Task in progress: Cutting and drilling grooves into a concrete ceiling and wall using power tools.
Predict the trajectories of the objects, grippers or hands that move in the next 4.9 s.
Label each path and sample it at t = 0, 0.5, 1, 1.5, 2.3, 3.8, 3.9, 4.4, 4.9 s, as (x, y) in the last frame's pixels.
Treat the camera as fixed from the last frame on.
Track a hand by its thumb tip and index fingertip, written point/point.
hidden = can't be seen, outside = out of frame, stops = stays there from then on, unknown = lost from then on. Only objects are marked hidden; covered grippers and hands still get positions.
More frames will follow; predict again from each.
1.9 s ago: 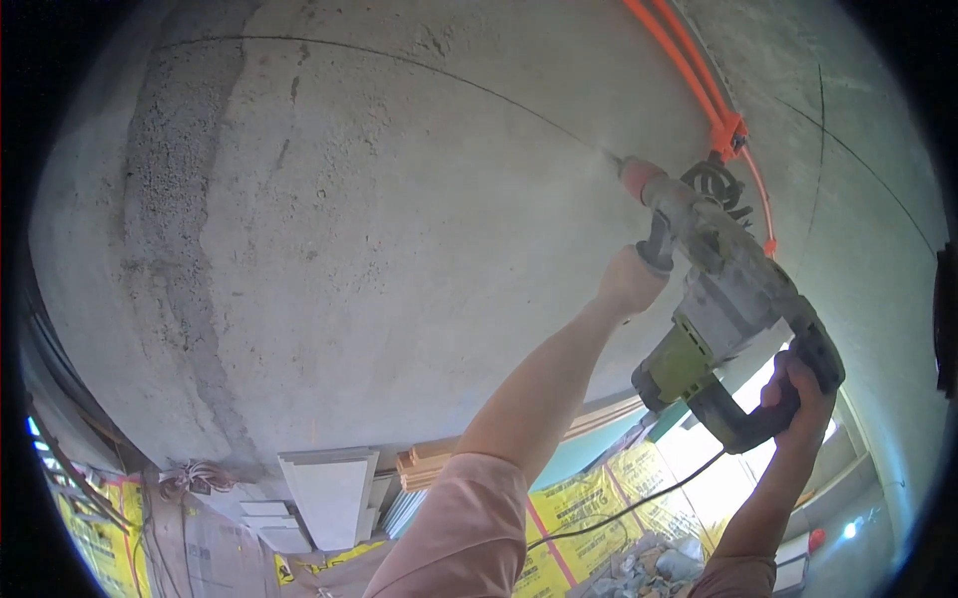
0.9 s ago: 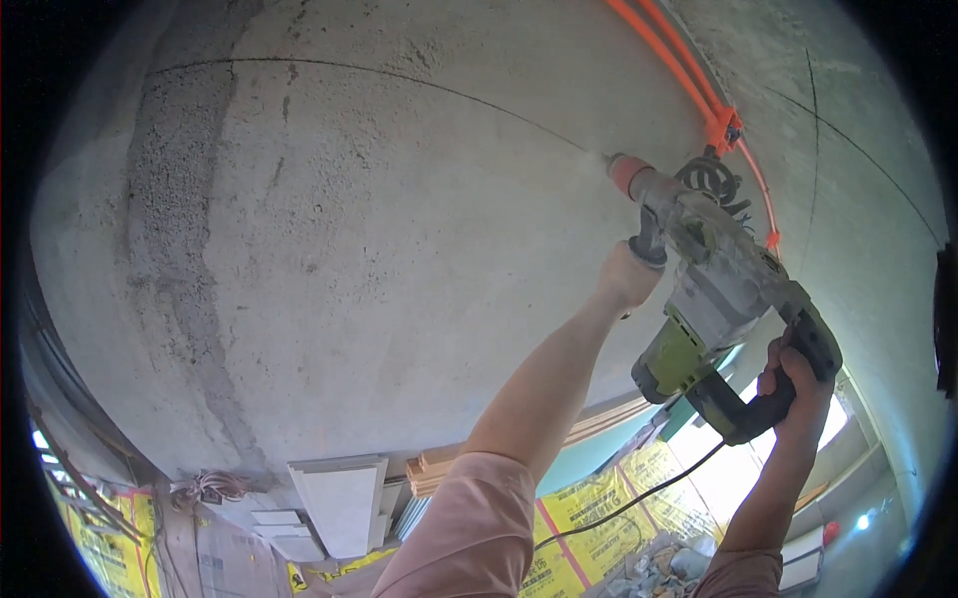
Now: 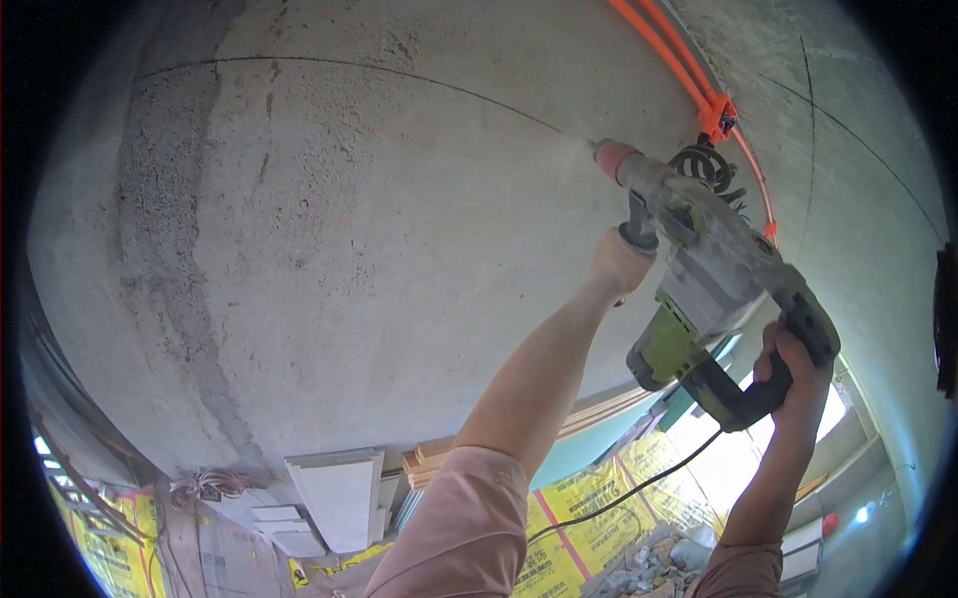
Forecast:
green and grey corded rotary hammer drill: (713, 277) (707, 273) (709, 263) (702, 266) (696, 273) (684, 270) (694, 281) (657, 344) (542, 312)
left hand: (649, 244)/(643, 241) (647, 240)/(640, 238) (649, 236)/(644, 233) (645, 242)/(638, 238) (641, 238)/(634, 234) (620, 238)/(596, 236) (628, 246)/(605, 244) (538, 257)/(554, 260) (420, 206)/(447, 201)
right hand: (777, 327)/(778, 312) (775, 329)/(774, 311) (780, 320)/(779, 306) (771, 324)/(771, 311) (762, 329)/(763, 316) (776, 329)/(771, 325) (790, 345)/(781, 351) (789, 466)/(776, 461) (704, 487)/(686, 463)

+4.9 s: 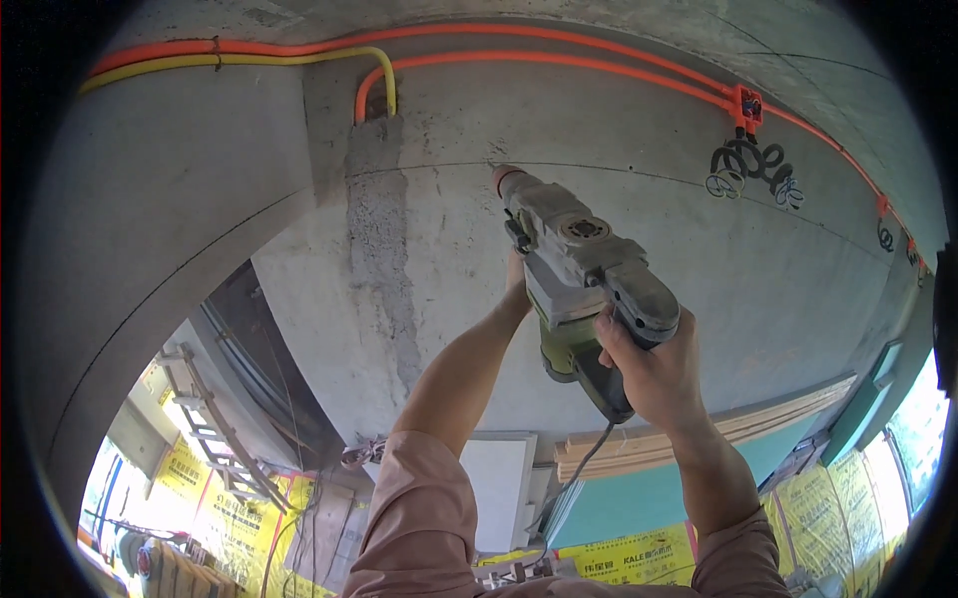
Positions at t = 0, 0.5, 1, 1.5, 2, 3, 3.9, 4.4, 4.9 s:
green and grey corded rotary hammer drill: (579, 277) (569, 270) (578, 253) (566, 254) (557, 260) (490, 244) (450, 243) (450, 237) (466, 238)
left hand: (533, 236)/(550, 231) (552, 233)/(567, 227) (548, 232)/(560, 228) (562, 226)/(567, 222) (559, 235)/(558, 232) (532, 341)/(520, 301) (501, 279)/(466, 245) (536, 231)/(513, 226) (583, 213)/(559, 207)
right hand: (604, 324)/(607, 320) (587, 313)/(590, 306) (563, 291)/(569, 294) (522, 280)/(534, 270) (525, 289)/(540, 273) (477, 280)/(494, 271) (462, 264)/(466, 260) (445, 261)/(448, 258) (450, 249)/(451, 248)

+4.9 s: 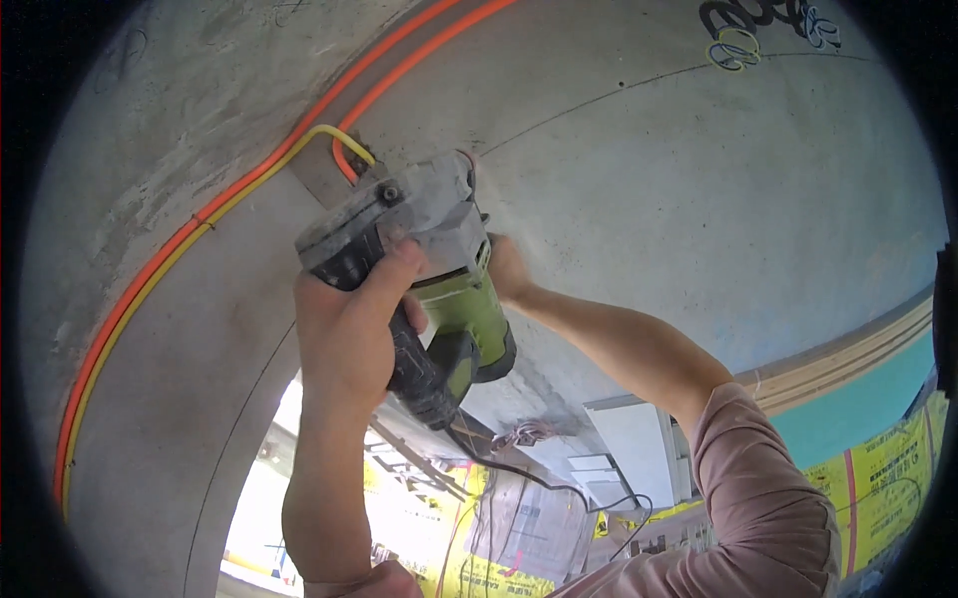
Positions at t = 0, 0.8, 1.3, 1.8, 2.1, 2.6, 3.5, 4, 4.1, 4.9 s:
green and grey corded rotary hammer drill: (428, 262) (434, 271) (441, 276) (450, 270) (440, 279) (449, 275) (452, 264) (447, 272) stops
left hand: (413, 238)/(405, 239) (397, 278)/(394, 276) (414, 282)/(407, 282) (426, 279)/(417, 273) (411, 293)/(399, 288) (409, 284)/(405, 283) (423, 271)/(429, 274) (406, 277)/(399, 277) (407, 277)/(399, 277) (417, 286)/(418, 292)
right hand: (464, 255)/(471, 250) (480, 261)/(483, 257) (486, 263)/(486, 257) (490, 253)/(490, 248) (488, 261)/(489, 253) (492, 257)/(494, 250) (504, 241)/(501, 238) (493, 252)/(499, 246) stops

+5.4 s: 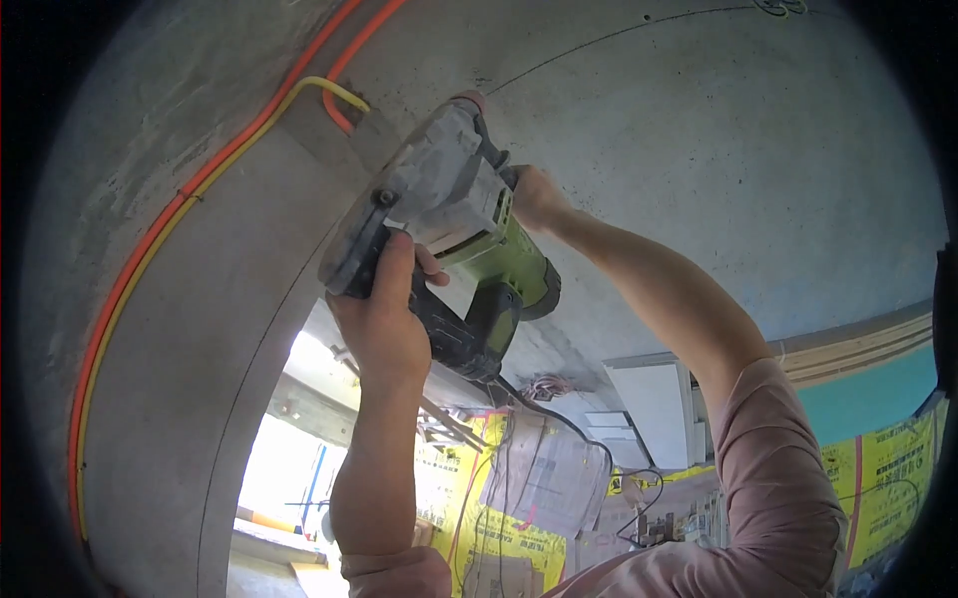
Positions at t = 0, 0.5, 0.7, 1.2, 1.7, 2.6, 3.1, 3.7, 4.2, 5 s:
green and grey corded rotary hammer drill: (451, 221) (450, 227) (449, 220) (449, 225) (458, 220) (421, 286) (363, 288) (361, 278) (357, 275) (356, 268)
left hand: (400, 237)/(408, 239) (398, 245)/(404, 251) (398, 236)/(397, 231) (400, 240)/(397, 244) (397, 227)/(396, 234) (348, 324)/(352, 320) (300, 318)/(303, 318) (302, 310)/(307, 311) (294, 304)/(301, 306) (296, 293)/(304, 297)
right hand: (503, 195)/(505, 188) (503, 199)/(507, 193) (499, 195)/(503, 189) (499, 197)/(504, 189) (508, 190)/(513, 184) (478, 239)/(482, 231) (410, 248)/(420, 236) (414, 240)/(423, 227) (414, 232)/(423, 223) (420, 233)/(418, 214)

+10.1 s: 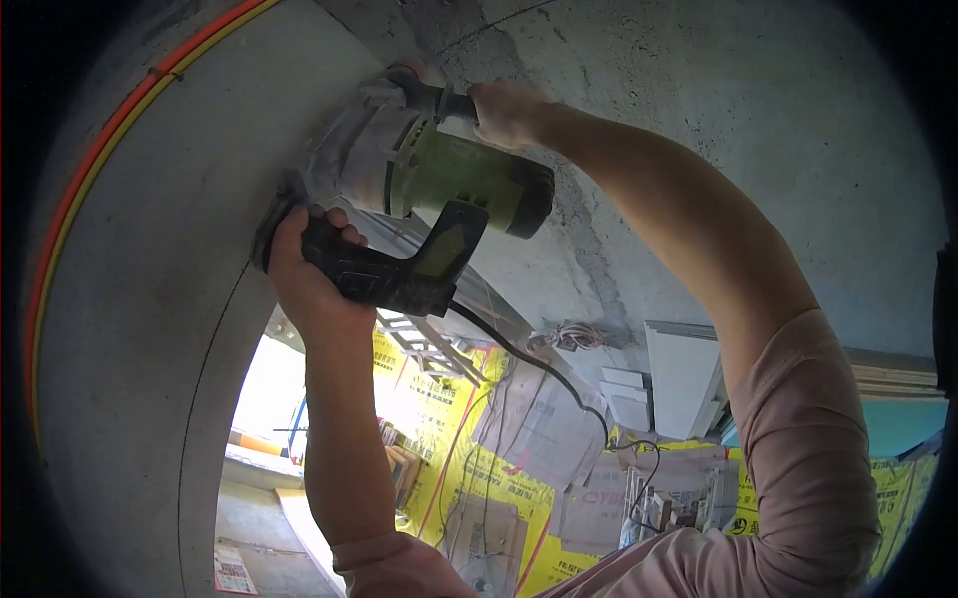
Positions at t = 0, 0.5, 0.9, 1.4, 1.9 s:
green and grey corded rotary hammer drill: (386, 169) (388, 169) (397, 161) (404, 176) (513, 271)
left hand: (301, 210)/(313, 218) (305, 202)/(317, 211) (316, 188)/(324, 192) (307, 204)/(319, 209) (471, 316)/(463, 286)
right hand: (492, 126)/(481, 115) (493, 124)/(486, 114) (494, 120)/(491, 114) (492, 129)/(493, 114) (557, 252)/(544, 259)

